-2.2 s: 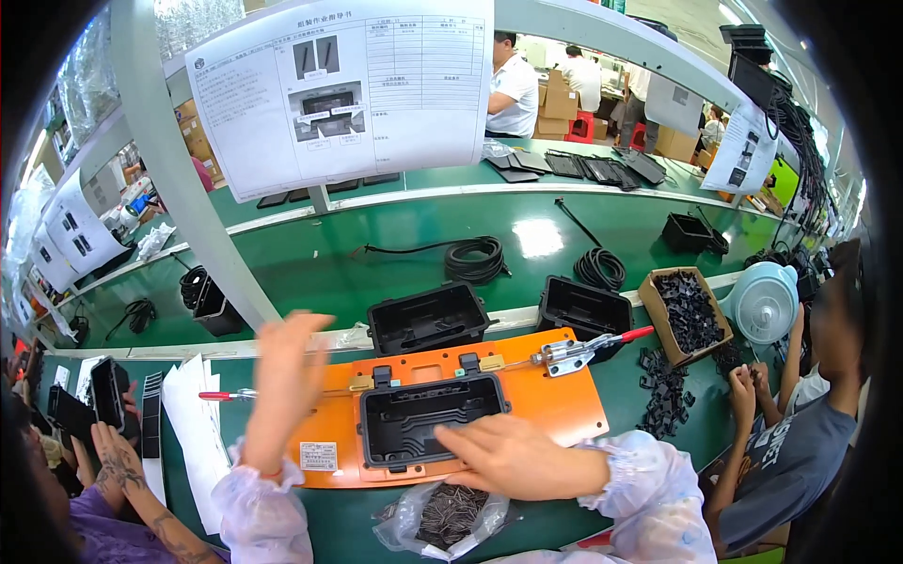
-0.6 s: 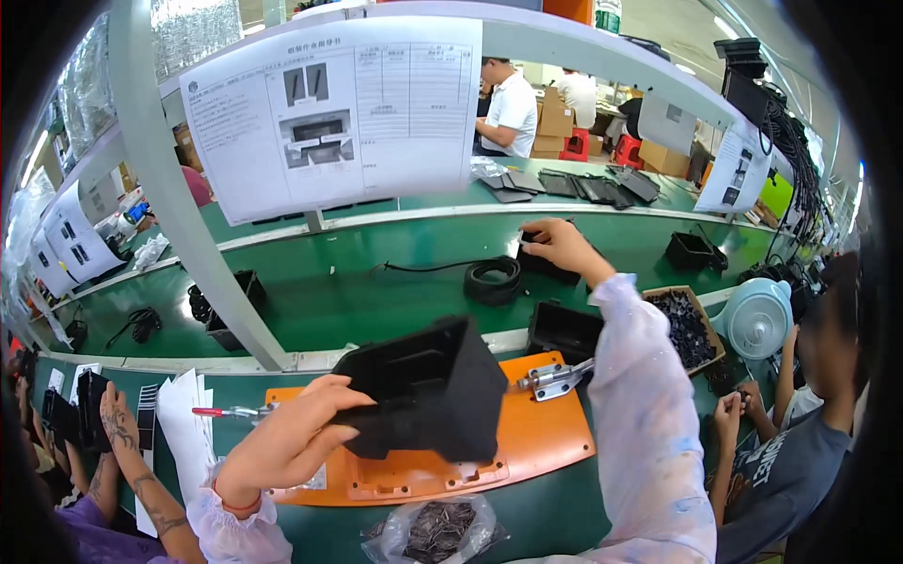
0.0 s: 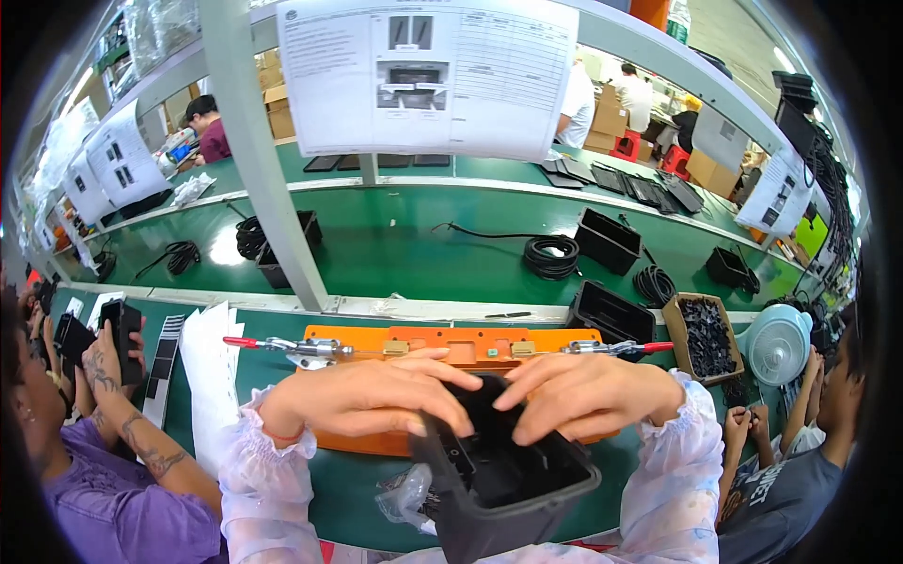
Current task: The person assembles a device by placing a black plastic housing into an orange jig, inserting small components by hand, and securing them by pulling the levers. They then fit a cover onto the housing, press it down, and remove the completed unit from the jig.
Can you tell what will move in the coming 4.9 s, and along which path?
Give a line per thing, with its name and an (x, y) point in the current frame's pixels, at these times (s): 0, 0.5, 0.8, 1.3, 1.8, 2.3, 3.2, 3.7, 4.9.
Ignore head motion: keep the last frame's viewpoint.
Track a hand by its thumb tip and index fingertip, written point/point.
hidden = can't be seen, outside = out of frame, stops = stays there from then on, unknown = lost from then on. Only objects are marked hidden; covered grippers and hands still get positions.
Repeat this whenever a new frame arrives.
black plastic housing: (501, 472) (471, 376) (467, 373) (458, 373) (463, 391) stops
black plastic housing: (611, 316) (611, 316) (611, 316) (611, 316) (602, 316) (590, 281) (479, 309) stops
left hand: (421, 436)/(455, 431) (388, 325)/(414, 298) (426, 415)/(443, 383) (412, 429)/(434, 403) (419, 456)/(429, 422) (429, 458)/(434, 423) (408, 456)/(418, 419) (412, 453)/(421, 416) (424, 368)/(422, 326)
right hand: (551, 443)/(519, 431) (482, 425)/(450, 399) (465, 434)/(438, 398) (526, 412)/(514, 385) (616, 332)/(613, 319) (598, 310)/(594, 296) (588, 306)/(576, 291) (625, 454)/(641, 435) (648, 404)/(646, 396)

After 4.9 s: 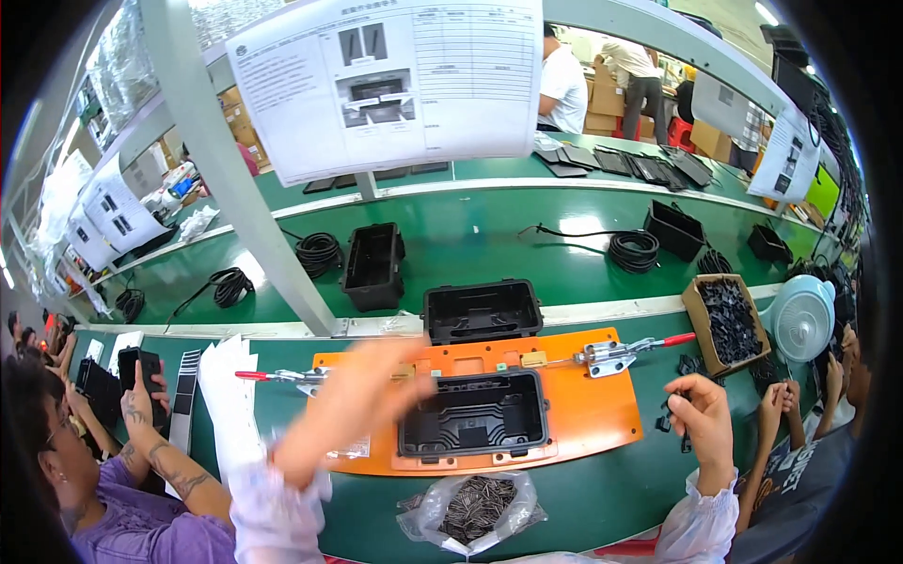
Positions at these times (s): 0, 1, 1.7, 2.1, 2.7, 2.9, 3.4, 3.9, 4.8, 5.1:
black plastic housing: (374, 265) (472, 280) stops
small black plastic latch: (680, 399) (551, 361) (503, 355) (502, 354) hidden hidden hidden hidden (496, 357) (496, 357)
small black plastic latch: hidden (578, 353) (525, 346) (524, 348) (504, 350) (438, 365) (427, 364) (412, 367) stops
left hand: (422, 389)/(415, 346) (445, 299)/(466, 282) (454, 343)/(461, 316) (470, 475)/(472, 431) (412, 430)/(412, 405) (382, 400)/(382, 386) (389, 397)/(389, 385) (393, 397)/(402, 377) (401, 398)/(410, 378) (396, 390)/(415, 376)
right hand: (667, 399)/(664, 391) (549, 362)/(543, 343) (507, 351)/(501, 340) (502, 359)/(503, 349) (496, 361)/(480, 346) (438, 376)/(418, 352) (432, 377)/(417, 361) (416, 363)/(411, 353) (470, 540)/(466, 529) (461, 542)/(459, 534)

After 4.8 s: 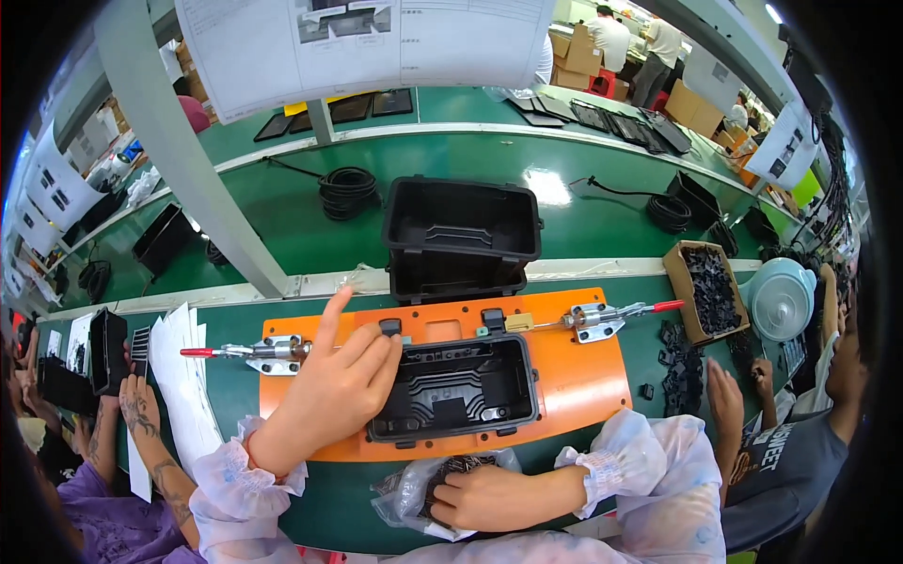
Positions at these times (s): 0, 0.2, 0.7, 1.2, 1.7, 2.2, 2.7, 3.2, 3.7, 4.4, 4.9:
red-handled toggle clamp lever: (660, 307) (660, 307) (660, 307) (660, 307) (660, 307) (660, 307) (663, 308) (636, 307) (591, 307) stops
red-handled toggle clamp lever: (200, 352) (200, 352) (200, 352) (200, 352) (200, 352) (200, 352) (200, 352) (200, 352) (200, 352) (175, 340) (286, 345)
thin metal pin: hidden hidden hidden hidden (534, 325) (510, 332) hidden hidden hidden hidden hidden
left hand: (381, 365)/(391, 342) (375, 357)/(396, 340) (306, 331)/(325, 309) (364, 338)/(385, 319) (465, 364)/(493, 330) (466, 365)/(492, 334) (485, 366)/(498, 339) (490, 363)/(503, 339) (206, 296)/(183, 269) (159, 314)/(135, 292) (314, 337)/(322, 301)
right hand: (459, 515)/(454, 503) (451, 521)/(448, 511) (365, 343)/(363, 334) (460, 315)/(429, 292) (545, 317)/(541, 307) (526, 344)/(515, 329) (689, 287)/(677, 277) (582, 320)/(563, 272) (433, 360)/(406, 332) (416, 374)/(389, 352) (416, 369)/(389, 344)

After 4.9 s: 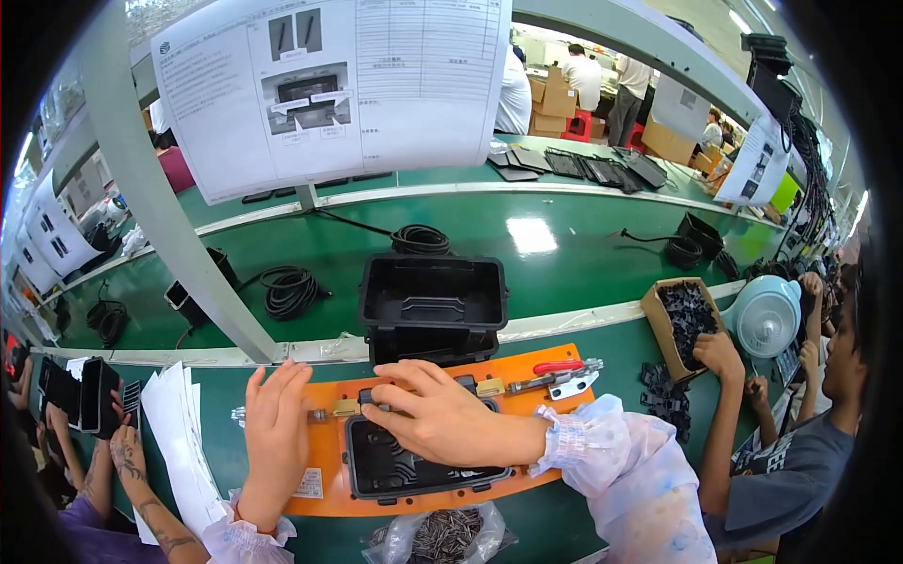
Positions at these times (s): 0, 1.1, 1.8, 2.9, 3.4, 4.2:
black plastic housing: (426, 448) (428, 447) (488, 393) (556, 247) (571, 254) (598, 254)
black plastic housing: (433, 296) (433, 296) (291, 326) (426, 440) stops
red-handled toggle clamp lever: (275, 412) (196, 411) stops
left hand: (301, 404)/(306, 372) (376, 350)/(389, 304) (252, 405)/(251, 385) (406, 511)/(423, 480) (416, 518)/(416, 474) (413, 516)/(414, 469)
right hand: (398, 433)/(370, 411) (460, 499)/(457, 451) (544, 446)/(530, 419) (577, 245)/(579, 250) (600, 256)/(601, 237) (657, 396)/(660, 392)

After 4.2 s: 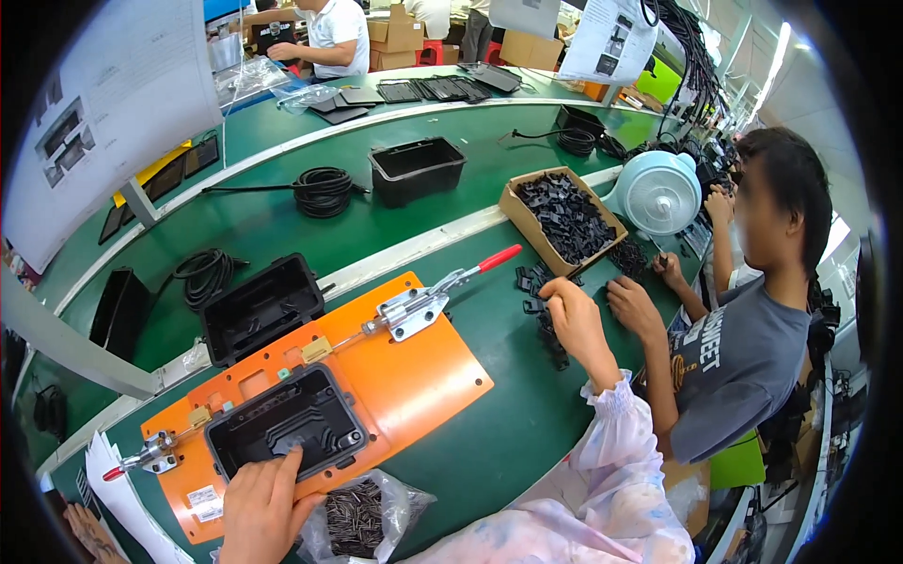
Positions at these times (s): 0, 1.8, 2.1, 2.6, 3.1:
small black plastic latch: hidden (241, 358) (244, 363) (296, 334) (338, 322)
left hand: (321, 504)/(295, 457) (219, 424)/(211, 408) (238, 440)/(236, 412) (237, 435)/(232, 414) (235, 444)/(230, 414)
right hand: (548, 302)/(550, 296) (227, 393)/(228, 392) (227, 392)/(227, 389) (298, 355)/(275, 332) (338, 344)/(309, 328)

